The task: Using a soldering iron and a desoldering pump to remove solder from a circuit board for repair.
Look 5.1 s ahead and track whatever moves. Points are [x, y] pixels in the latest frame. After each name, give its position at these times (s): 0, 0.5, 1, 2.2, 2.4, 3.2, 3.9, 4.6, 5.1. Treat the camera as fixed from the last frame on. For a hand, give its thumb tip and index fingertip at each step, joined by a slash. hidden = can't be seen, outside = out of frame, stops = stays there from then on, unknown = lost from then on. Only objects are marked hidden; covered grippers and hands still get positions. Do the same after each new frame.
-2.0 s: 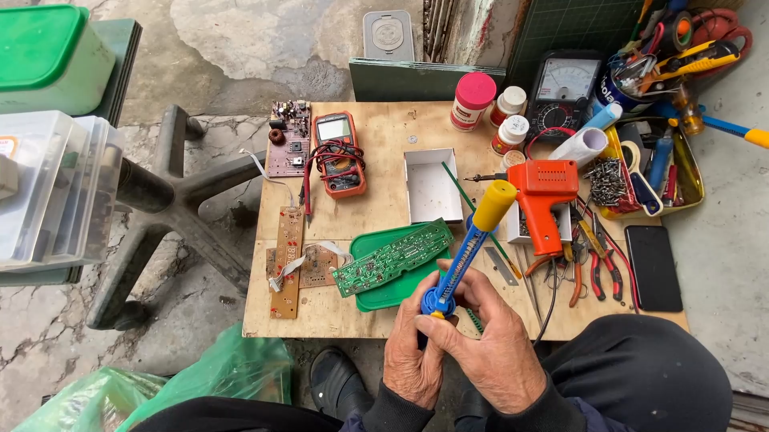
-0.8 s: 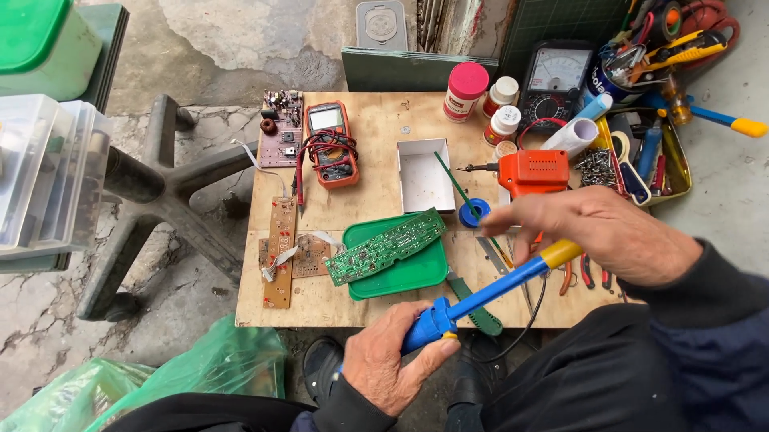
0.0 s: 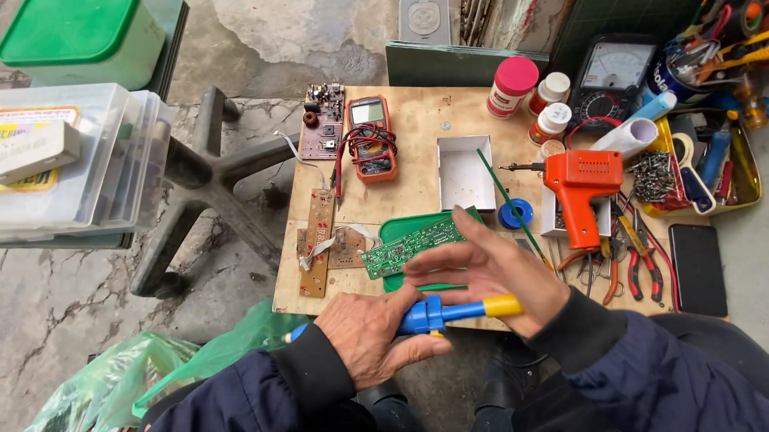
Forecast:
blue and yellow desoldering pump: [421, 317] [416, 317] [401, 333] [413, 348] [415, 350] [417, 348] [399, 325] [421, 256] [413, 306]
left hand: [442, 347]/[417, 307] [442, 359]/[431, 293] [408, 353]/[407, 323] [446, 378]/[408, 340] [444, 383]/[412, 333] [433, 362]/[414, 336] [379, 333]/[384, 315] [265, 244]/[236, 211] [292, 215]/[320, 223]
right hand: [457, 213]/[412, 268] [439, 210]/[410, 284] [428, 235]/[394, 298] [416, 271]/[390, 319] [420, 276]/[393, 322] [418, 277]/[396, 317] [466, 235]/[428, 269] [510, 312]/[485, 303] [477, 336]/[461, 332]

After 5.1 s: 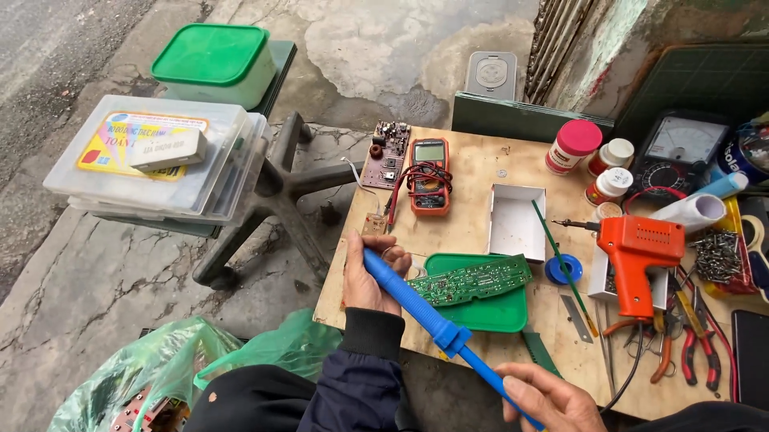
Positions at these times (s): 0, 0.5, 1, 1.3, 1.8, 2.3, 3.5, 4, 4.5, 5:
blue and yellow desoldering pump: [449, 337] [450, 340] [450, 352] [453, 351] [447, 348] [444, 338] [451, 320] [454, 321] [447, 314] [449, 305]
left hand: [352, 232]/[375, 244] [376, 231]/[391, 241] [389, 231]/[400, 264] [396, 234]/[405, 279] [399, 233]/[405, 269] [414, 226]/[412, 256] [441, 210]/[432, 234] [443, 210]/[434, 236] [434, 204]/[429, 235] [424, 200]/[423, 229]
right hand: [509, 381]/[492, 374] [464, 362]/[459, 335] [458, 365]/[444, 373] [453, 371]/[451, 363] [450, 361]/[451, 383] [438, 351]/[452, 388] [448, 331]/[453, 360] [459, 337]/[435, 356] [444, 341]/[441, 323] [431, 318]/[445, 304]

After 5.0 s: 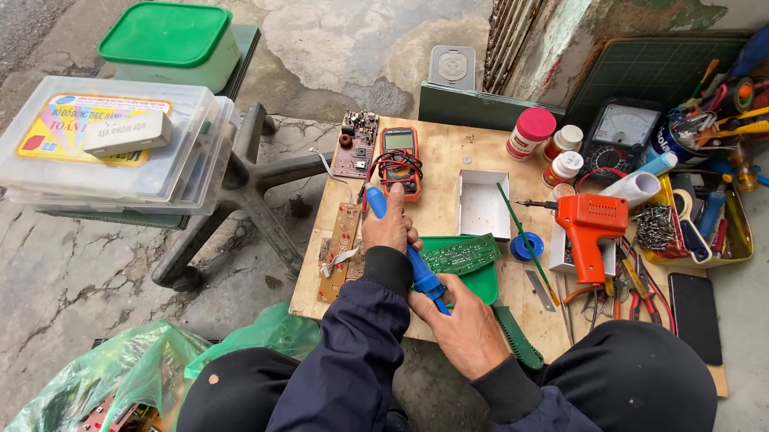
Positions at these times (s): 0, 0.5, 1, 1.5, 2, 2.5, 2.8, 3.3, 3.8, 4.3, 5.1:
blue and yellow desoldering pump: [428, 283] [434, 285] [429, 289] [430, 295] [439, 297] [433, 300] [434, 306] [434, 314] [438, 316] [444, 319] [449, 312]
left hand: [398, 184]/[399, 212] [397, 188]/[401, 217] [396, 188]/[399, 215] [398, 199]/[401, 223] [409, 209]/[411, 236] [403, 200]/[406, 228] [401, 204]/[403, 232] [401, 209]/[402, 235] [407, 218]/[408, 243] [382, 228]/[398, 253] [383, 219]/[396, 248]
right hand: [412, 295]/[423, 282] [422, 300]/[447, 282] [416, 301]/[435, 286] [425, 316]/[440, 308] [425, 312]/[448, 299] [422, 311]/[439, 300] [428, 323]/[440, 315] [433, 335]/[446, 331] [434, 334]/[446, 329] [434, 342]/[454, 308] [452, 313]/[446, 339]

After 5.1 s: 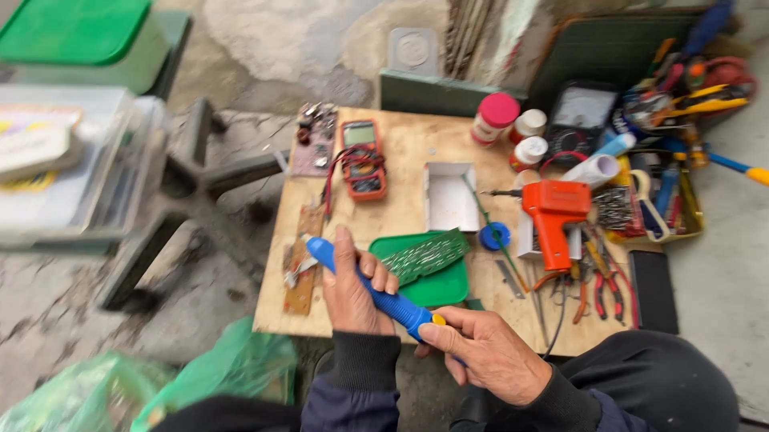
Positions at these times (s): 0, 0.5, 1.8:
blue and yellow desoldering pump: [419, 322] [508, 177] hidden
left hand: [342, 228]/[359, 257] [453, 105]/[462, 117] unknown
right hand: [423, 323]/[418, 349] [514, 170]/[503, 209] unknown

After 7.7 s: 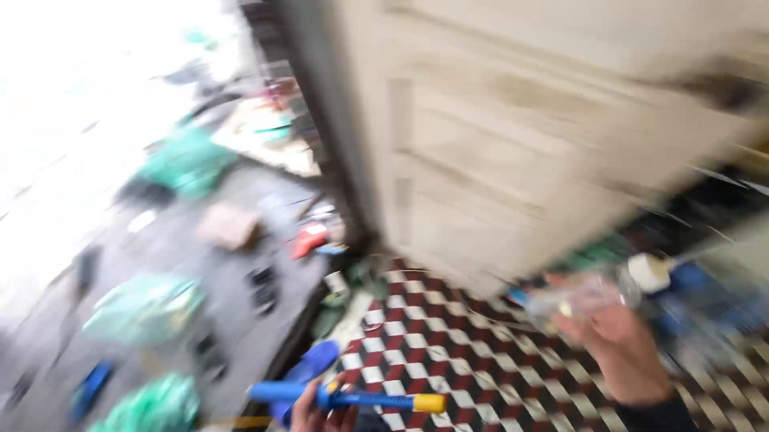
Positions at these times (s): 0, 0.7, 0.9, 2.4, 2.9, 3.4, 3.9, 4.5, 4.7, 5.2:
blue and yellow desoldering pump: [336, 397] [87, 410] [77, 389] outside outside outside outside outside outside outside
clear plastic squeeze bottle with thin nozzle: [591, 296] [221, 244] [179, 248] outside outside [19, 239] [92, 187] [171, 59] [152, 46] [115, 21]
left hand: [312, 386]/[320, 375] [61, 398]/[92, 383] [46, 390]/[78, 369] outside outside outside outside/[3, 270] outside outside outside
right hand: [557, 321]/[552, 286] [207, 267]/[223, 240] [171, 272]/[181, 250] outside outside [14, 260]/[25, 243] [87, 207]/[98, 190] [168, 83]/[175, 57] unknown

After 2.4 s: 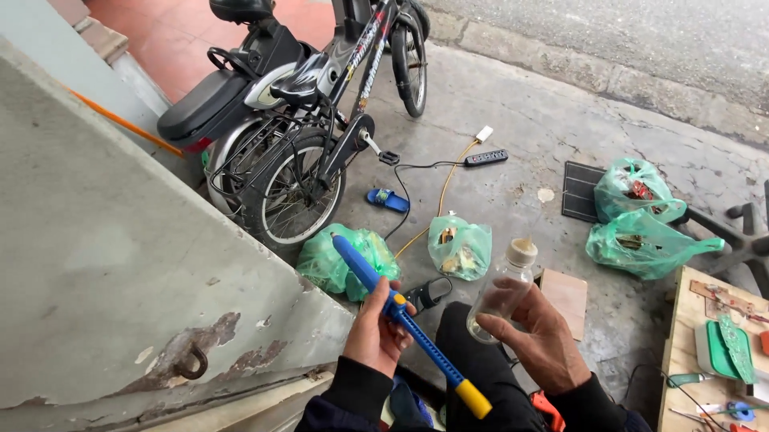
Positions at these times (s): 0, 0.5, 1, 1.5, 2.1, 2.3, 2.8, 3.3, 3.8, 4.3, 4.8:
blue and yellow desoldering pump: [395, 307] [393, 280] [451, 275] [520, 267] [740, 188] outside outside outside outside outside outside
clear plastic squeeze bottle with thin nozzle: [502, 294] [509, 280] [594, 320] [680, 379] outside outside outside outside outside outside outside
left hand: [382, 279]/[398, 287] [416, 284]/[396, 287] [453, 248]/[464, 278] [516, 242]/[533, 256] outside outside outside outside outside outside outside
right hand: [483, 319]/[491, 286] [490, 301]/[496, 273] [568, 332]/[583, 311] [650, 383]/[670, 370] outside unknown

